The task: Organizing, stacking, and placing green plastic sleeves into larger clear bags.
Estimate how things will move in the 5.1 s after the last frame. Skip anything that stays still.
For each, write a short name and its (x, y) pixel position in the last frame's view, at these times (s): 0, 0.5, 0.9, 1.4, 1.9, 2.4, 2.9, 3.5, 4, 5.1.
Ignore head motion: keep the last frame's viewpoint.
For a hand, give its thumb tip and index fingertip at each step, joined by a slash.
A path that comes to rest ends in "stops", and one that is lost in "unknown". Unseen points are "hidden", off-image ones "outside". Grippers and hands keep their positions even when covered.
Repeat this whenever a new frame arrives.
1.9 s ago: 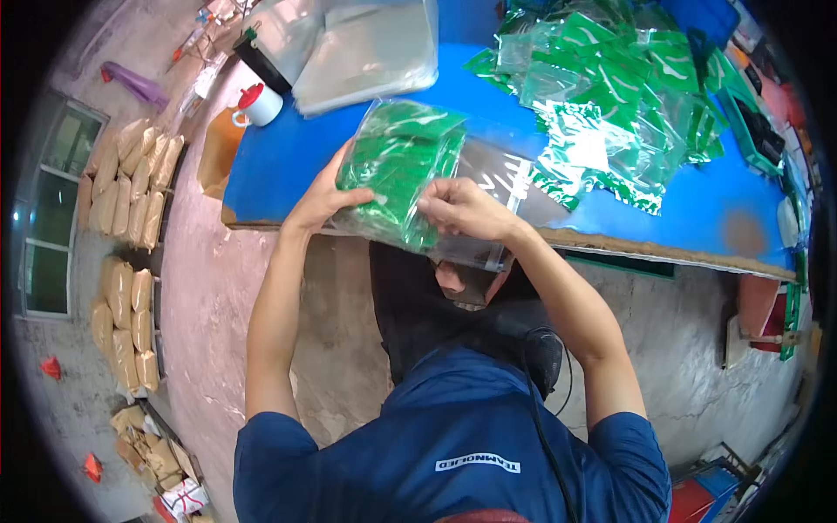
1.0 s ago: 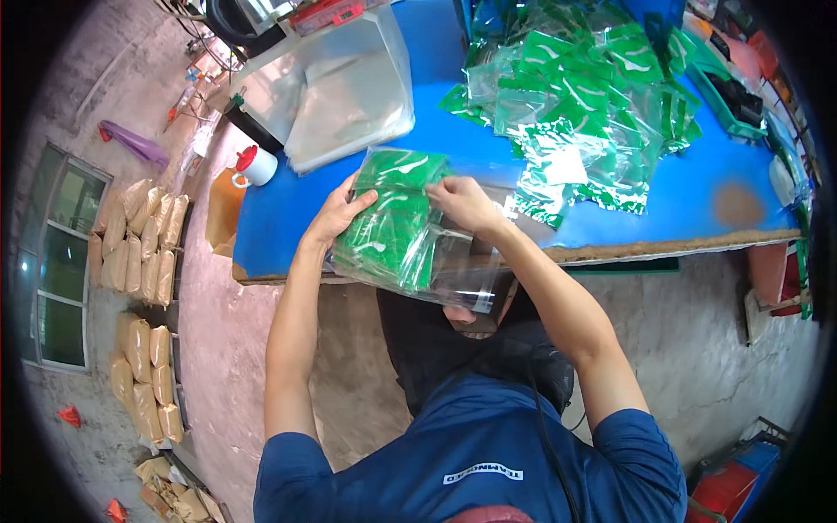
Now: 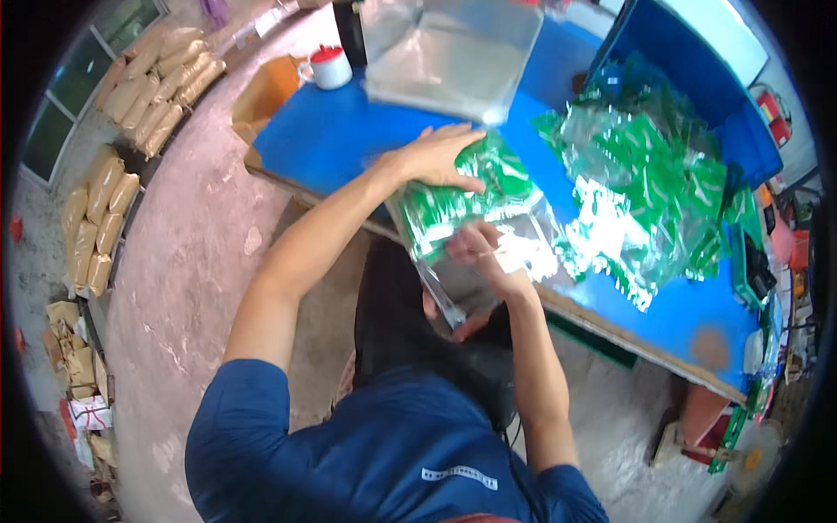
clear bag filled with green sleeves: (468, 209) (474, 190) (470, 187) (484, 198) (474, 192) (461, 200) (470, 147) (486, 143) (483, 158) (453, 208)
left hand: (474, 191)/(478, 132) (420, 285)/(403, 258) (389, 285)/(381, 276) (423, 148)/(397, 126) (435, 161)/(414, 127) (374, 250)/(391, 239) (377, 102)/(378, 101) (360, 59)/(368, 60) (370, 81)/(379, 89) (416, 180)/(366, 149)
right hand: (465, 230)/(458, 236) (436, 249)/(427, 234) (413, 288)/(411, 279) (424, 304)/(430, 298) (647, 420)/(636, 427) (550, 275)/(546, 261) (598, 139)/(595, 136) (615, 127)/(608, 126) (585, 124)/(572, 136) (493, 193)/(537, 170)

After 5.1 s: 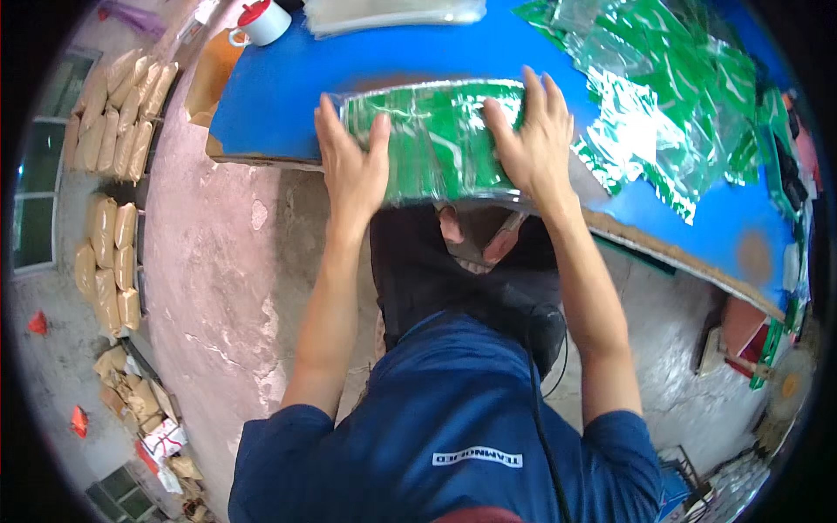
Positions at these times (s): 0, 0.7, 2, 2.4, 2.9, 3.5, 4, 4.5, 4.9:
clear bag filled with green sleeves: (434, 141) (349, 263) (310, 189) stops
stack of green plastic sleeves: hidden hidden hidden (445, 184) (434, 191) (446, 187) (430, 197) (437, 199) (443, 180)
pile of loose green plastic sleeves: (654, 94) (654, 94) (664, 120) (669, 124) (664, 108) stops
left hand: (386, 116)/(321, 100) (317, 263)/(347, 245) (458, 209)/(481, 221) (447, 213)/(446, 198) (440, 202)/(442, 186) (441, 204)/(438, 180) (423, 212)/(432, 193) (432, 222)/(440, 196) (438, 205)/(454, 185)
right hand: (484, 109)/(533, 72) (475, 204)/(469, 212) (530, 181)/(549, 128) (531, 174)/(533, 142) (557, 145)/(573, 138) (463, 171)/(472, 187) (514, 221)/(526, 186) (590, 102)/(594, 79) (481, 176)/(485, 173)

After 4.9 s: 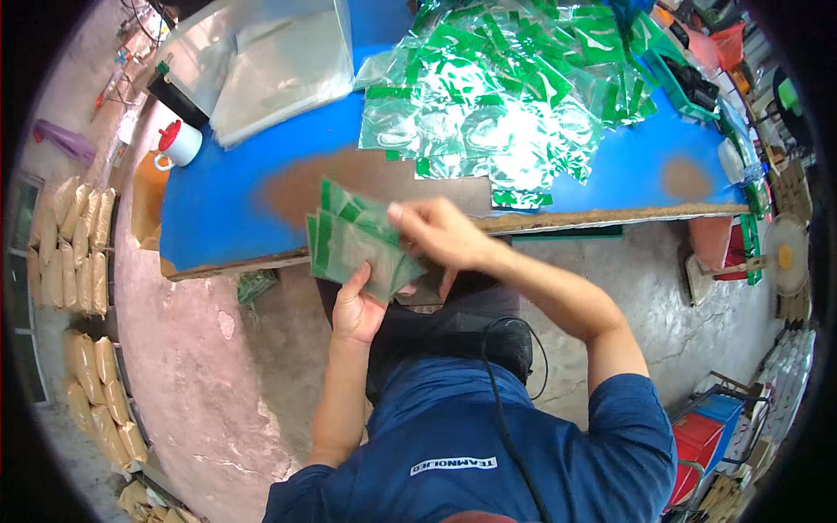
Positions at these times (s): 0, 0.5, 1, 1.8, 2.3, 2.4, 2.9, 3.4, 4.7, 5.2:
stack of green plastic sleeves: (361, 245) (361, 258) (350, 254) (316, 273) (323, 257) (337, 253) (334, 255) (367, 254) (372, 253) (379, 248)
left hand: (364, 267)/(374, 245) (356, 284)/(363, 259) (349, 278)/(344, 257) (300, 307)/(314, 281) (322, 283)/(323, 258) (337, 273)/(332, 249) (336, 273)/(336, 255) (370, 272)/(380, 254) (370, 279)/(374, 258) (372, 282)/(377, 258)
right hand: (388, 229)/(395, 225) (467, 39)/(469, 37) (429, 69)/(441, 55) (452, 260)/(446, 262) (494, 271)/(503, 263) (465, 308)/(460, 303) (384, 254)/(370, 240) (409, 215)/(406, 203) (476, 175)/(495, 157) (470, 145)/(491, 139)

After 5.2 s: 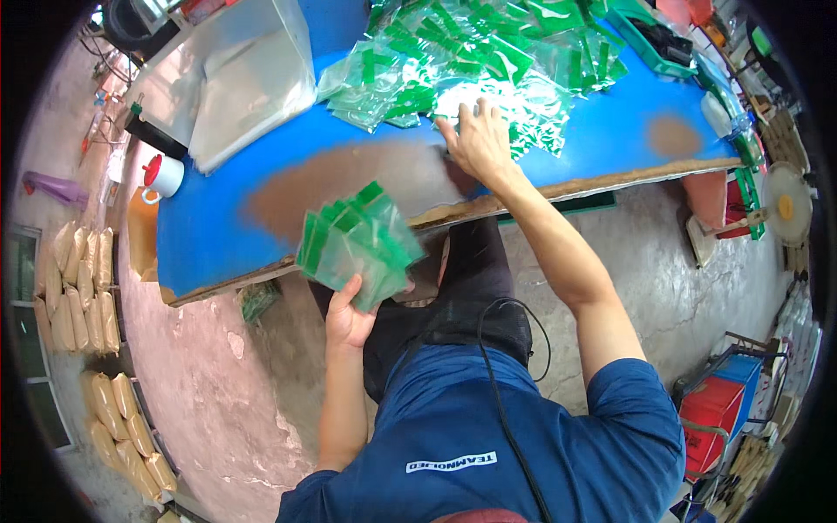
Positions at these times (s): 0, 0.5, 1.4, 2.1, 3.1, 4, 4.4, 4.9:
stack of green plastic sleeves: (358, 246) (362, 242) (337, 269) (345, 258) (337, 264) (317, 276) (290, 276) (329, 274)
left hand: (355, 280)/(358, 255) (360, 278)/(360, 254) (341, 302)/(354, 262) (349, 294)/(350, 265) (335, 292)/(340, 266) (316, 310)/(323, 281) (293, 316)/(301, 290) (315, 313)/(333, 281)
right hand: (434, 132)/(456, 122) (420, 139)/(436, 127) (421, 220)/(416, 201) (448, 116)/(471, 109) (374, 239)/(353, 222) (390, 257)/(364, 242) (338, 220)/(357, 174) (414, 131)/(405, 117)

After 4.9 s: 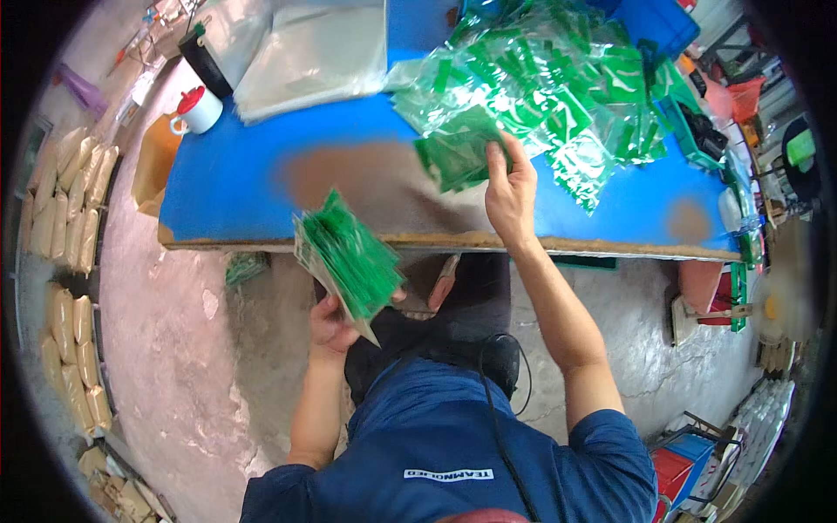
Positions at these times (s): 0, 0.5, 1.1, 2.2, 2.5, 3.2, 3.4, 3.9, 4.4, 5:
stack of green plastic sleeves: (348, 264) (381, 230) (384, 221) (306, 283) (309, 291) (365, 244) (372, 248) stops
left hand: (324, 299)/(349, 272) (358, 273)/(385, 242) (348, 271)/(376, 243) (279, 322)/(293, 294) (288, 332)/(309, 296) (360, 288)/(369, 256) (361, 291)/(372, 261) (353, 295)/(374, 259) (356, 292)/(368, 257) (368, 289)/(380, 260)
right hand: (481, 152)/(475, 136) (452, 194)/(443, 190) (445, 204)/(442, 196) (412, 115)/(430, 83) (458, 150)/(448, 107) (438, 231)/(435, 201) (445, 202)/(446, 177) (446, 159)/(457, 131) (440, 218)/(436, 185) (430, 245)/(415, 221)

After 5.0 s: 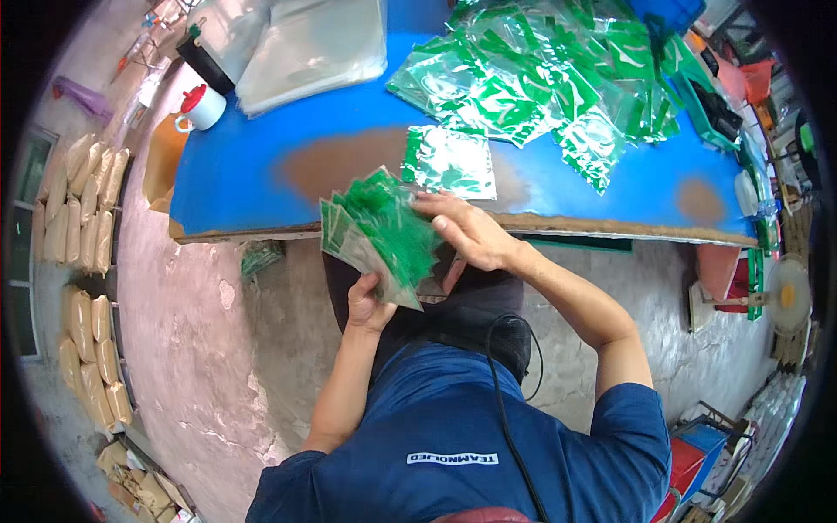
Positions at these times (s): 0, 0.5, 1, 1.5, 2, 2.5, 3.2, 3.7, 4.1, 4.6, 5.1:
stack of green plastic sleeves: (379, 235) (361, 193) (416, 158) (407, 138) (398, 164) (402, 176) (479, 181) (474, 182) (465, 183) (455, 179) (390, 178)
large clear plastic bag: hidden hidden hidden hidden hidden hidden (326, 51) (327, 52) (323, 46) (332, 124) (349, 127)
left hand: (377, 273)/(390, 245) (370, 237)/(372, 193) (412, 196)/(378, 133) (400, 182)/(342, 140) (390, 201)/(360, 132) (391, 211)/(382, 135) (324, 72)/(308, 76) (320, 72)/(309, 78) (303, 3)/(295, 4) (331, 71)/(312, 79) (385, 136)/(375, 146)
right hand: (436, 228)/(422, 206) (454, 163)/(450, 114) (416, 196)/(432, 145) (395, 169)/(417, 130) (410, 193)/(424, 139) (405, 204)/(399, 145) (510, 165)/(487, 155) (507, 168)/(479, 161) (498, 169)/(470, 162) (462, 171)/(459, 153) (392, 138)/(384, 143)

